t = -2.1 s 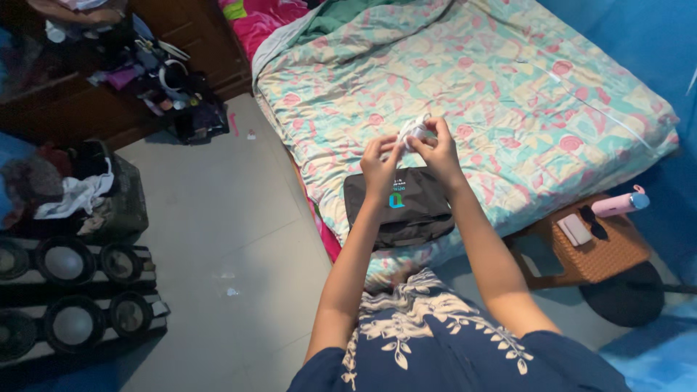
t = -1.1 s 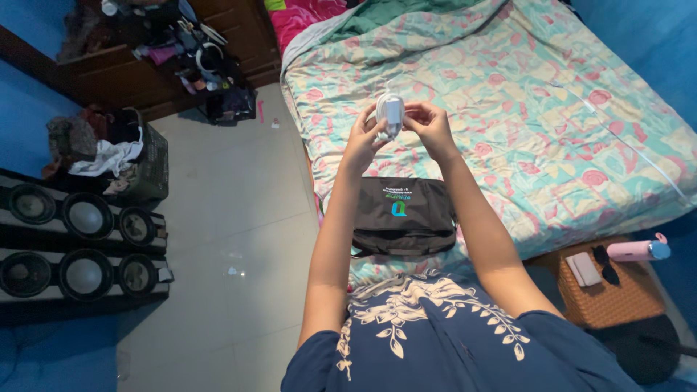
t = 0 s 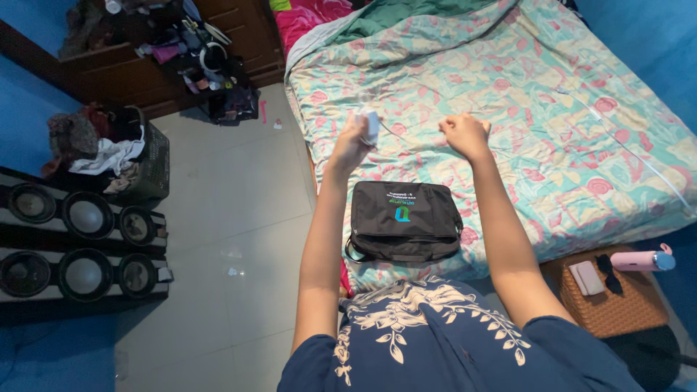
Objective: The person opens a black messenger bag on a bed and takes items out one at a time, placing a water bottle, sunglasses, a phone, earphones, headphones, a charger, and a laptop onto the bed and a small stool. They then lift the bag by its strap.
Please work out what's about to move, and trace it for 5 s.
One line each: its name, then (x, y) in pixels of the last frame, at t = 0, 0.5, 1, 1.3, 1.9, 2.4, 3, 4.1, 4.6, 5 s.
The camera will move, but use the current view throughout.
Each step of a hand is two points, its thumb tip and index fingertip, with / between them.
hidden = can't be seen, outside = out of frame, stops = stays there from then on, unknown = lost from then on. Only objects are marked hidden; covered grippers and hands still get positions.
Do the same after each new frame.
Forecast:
white charger with cable: (370, 127) (371, 137) (363, 128) (371, 128) (376, 151) (348, 130) (353, 144) (351, 116) (375, 113) (394, 112)
left hand: (364, 109)/(373, 105) (384, 127)/(378, 119) (353, 111)/(356, 115) (365, 112)/(364, 112) (379, 136)/(371, 128) (343, 113)/(348, 109) (345, 124)/(355, 130) (360, 119)/(356, 96) (382, 128)/(373, 103) (378, 139)/(393, 109)
right hand: (431, 119)/(436, 121) (390, 115)/(392, 126) (400, 152)/(403, 160) (386, 158)/(385, 177) (423, 89)/(416, 105) (448, 112)/(444, 124) (469, 87)/(462, 95) (400, 123)/(409, 100) (371, 101)/(366, 93) (389, 114)/(376, 94)

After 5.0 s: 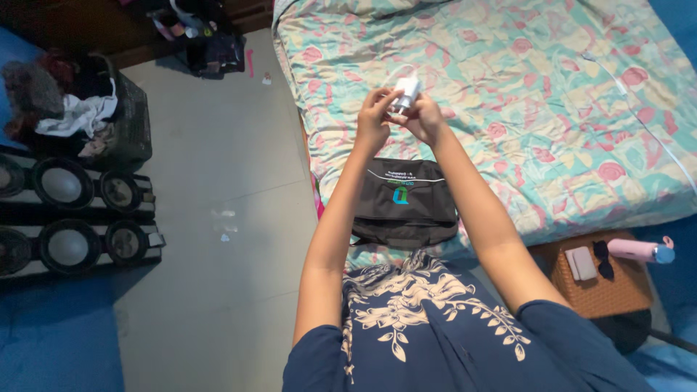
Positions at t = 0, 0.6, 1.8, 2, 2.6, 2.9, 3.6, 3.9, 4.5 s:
white charger with cable: (405, 93) (416, 92) (340, 142) stops
black laptop charger with cable: hidden hidden hidden hidden hidden hidden hidden (404, 240) (421, 186)
left hand: (384, 121)/(404, 89) (263, 115)/(268, 95) (320, 183)/(317, 169) (382, 212)/(374, 187) (371, 226)/(375, 213) (371, 224)/(374, 213) (372, 225)/(376, 212) (380, 221)/(379, 211) (417, 179)/(416, 165)
right hand: (400, 98)/(386, 71) (401, 104)/(406, 81) (390, 156)/(388, 136) (404, 202)/(403, 193) (387, 224)/(391, 210) (369, 206)/(373, 198) (387, 218)/(392, 216) (410, 240)/(414, 233) (427, 198)/(434, 186)

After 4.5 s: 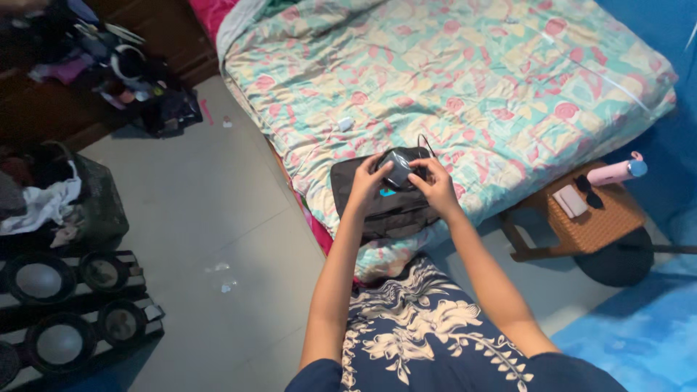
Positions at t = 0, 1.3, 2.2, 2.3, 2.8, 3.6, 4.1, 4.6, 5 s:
black laptop charger with cable: (399, 168) (348, 76) (361, 78) (358, 78) (340, 85) (308, 86) (341, 85) (361, 83) (347, 94)
left hand: (393, 162)/(388, 150) (333, 74)/(328, 69) (359, 100)/(360, 98) (359, 102)/(359, 104) (342, 99)/(328, 75) (311, 89)/(303, 85) (340, 85)/(322, 75) (359, 117)/(354, 117) (357, 92)/(348, 90)
right hand: (408, 177)/(410, 164) (375, 84)/(368, 79) (359, 83)/(362, 64) (361, 81)/(363, 64) (373, 56)/(367, 58) (386, 84)/(386, 84) (350, 86)/(345, 70) (368, 83)/(368, 62) (363, 98)/(360, 78)

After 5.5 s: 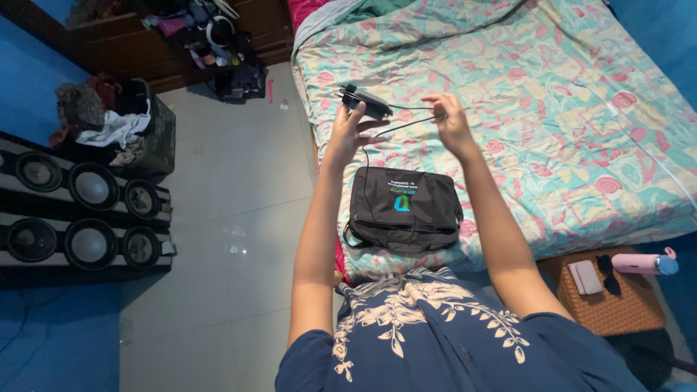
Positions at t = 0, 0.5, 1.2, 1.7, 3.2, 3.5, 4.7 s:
black laptop charger with cable: (367, 105) (370, 124) (352, 116) (380, 126) (381, 135) (379, 135) (388, 136)
left hand: (362, 105)/(365, 100) (380, 136)/(364, 110) (365, 124)/(337, 98) (379, 143)/(377, 110) (384, 153)/(381, 121) (386, 155)/(376, 120) (388, 151)/(384, 120)
right hand: (433, 96)/(422, 95) (476, 109)/(472, 76) (465, 108)/(464, 94) (379, 139)/(373, 136) (392, 117)/(386, 119) (416, 96)/(412, 105) (395, 128)/(390, 137)

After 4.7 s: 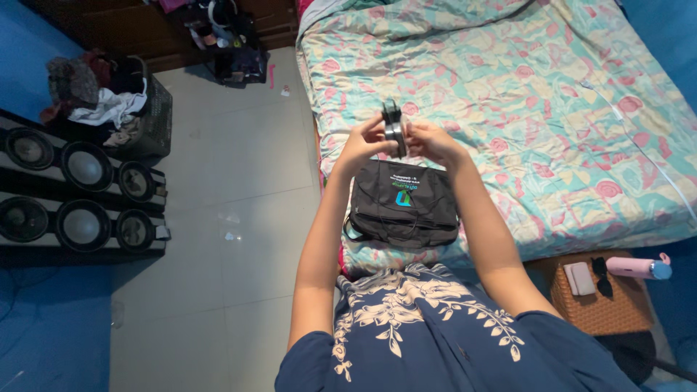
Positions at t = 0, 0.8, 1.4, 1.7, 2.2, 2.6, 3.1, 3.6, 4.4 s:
black laptop charger with cable: (394, 128) (362, 117) (439, 139) (452, 155) (449, 165) (428, 113) (389, 103) (393, 117) (321, 121)
left hand: (394, 145)/(391, 112) (375, 110)/(350, 99) (382, 186)/(374, 167) (420, 221)/(418, 189) (396, 209)/(397, 203) (307, 148)/(305, 144) (299, 117)/(293, 103) (321, 137)/(317, 133) (366, 214)/(355, 194)
right hand: (402, 121)/(397, 130) (398, 121)/(390, 115) (430, 130)/(442, 128) (442, 152)/(450, 153) (446, 147)/(451, 150) (430, 105)/(430, 108) (386, 96)/(392, 98) (391, 112)/(395, 113) (412, 237)/(418, 220)

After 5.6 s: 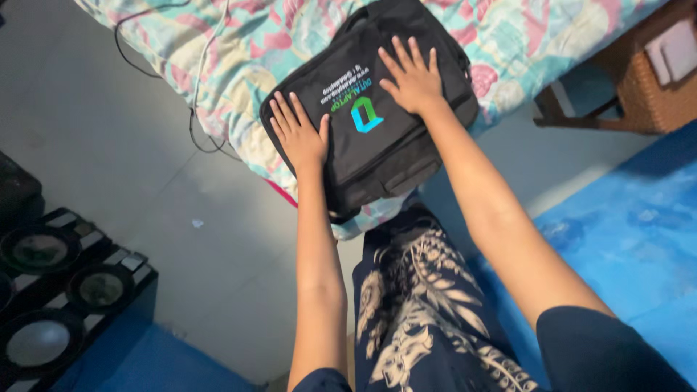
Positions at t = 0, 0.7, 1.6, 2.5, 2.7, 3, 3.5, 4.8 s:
black messenger bag with logo: (368, 110) (366, 113) (363, 110) (363, 93) (363, 96) (364, 99) (363, 104) (360, 97)
silver-white laptop: hidden hidden (408, 136) (403, 129) (405, 124) (428, 113) (464, 95) (440, 153)
left hand: (329, 109)/(288, 85) (382, 168)/(382, 140) (376, 136)/(374, 115) (384, 129)/(387, 104) (383, 130)/(378, 105) (332, 83)/(314, 62) (277, 73)/(266, 76) (401, 164)/(406, 143)
right hand: (371, 80)/(369, 36) (457, 111)/(457, 99) (441, 107)/(469, 92) (413, 104)/(449, 75) (387, 102)/(398, 85) (412, 104)/(395, 99) (410, 137)/(442, 109) (447, 163)/(457, 138)

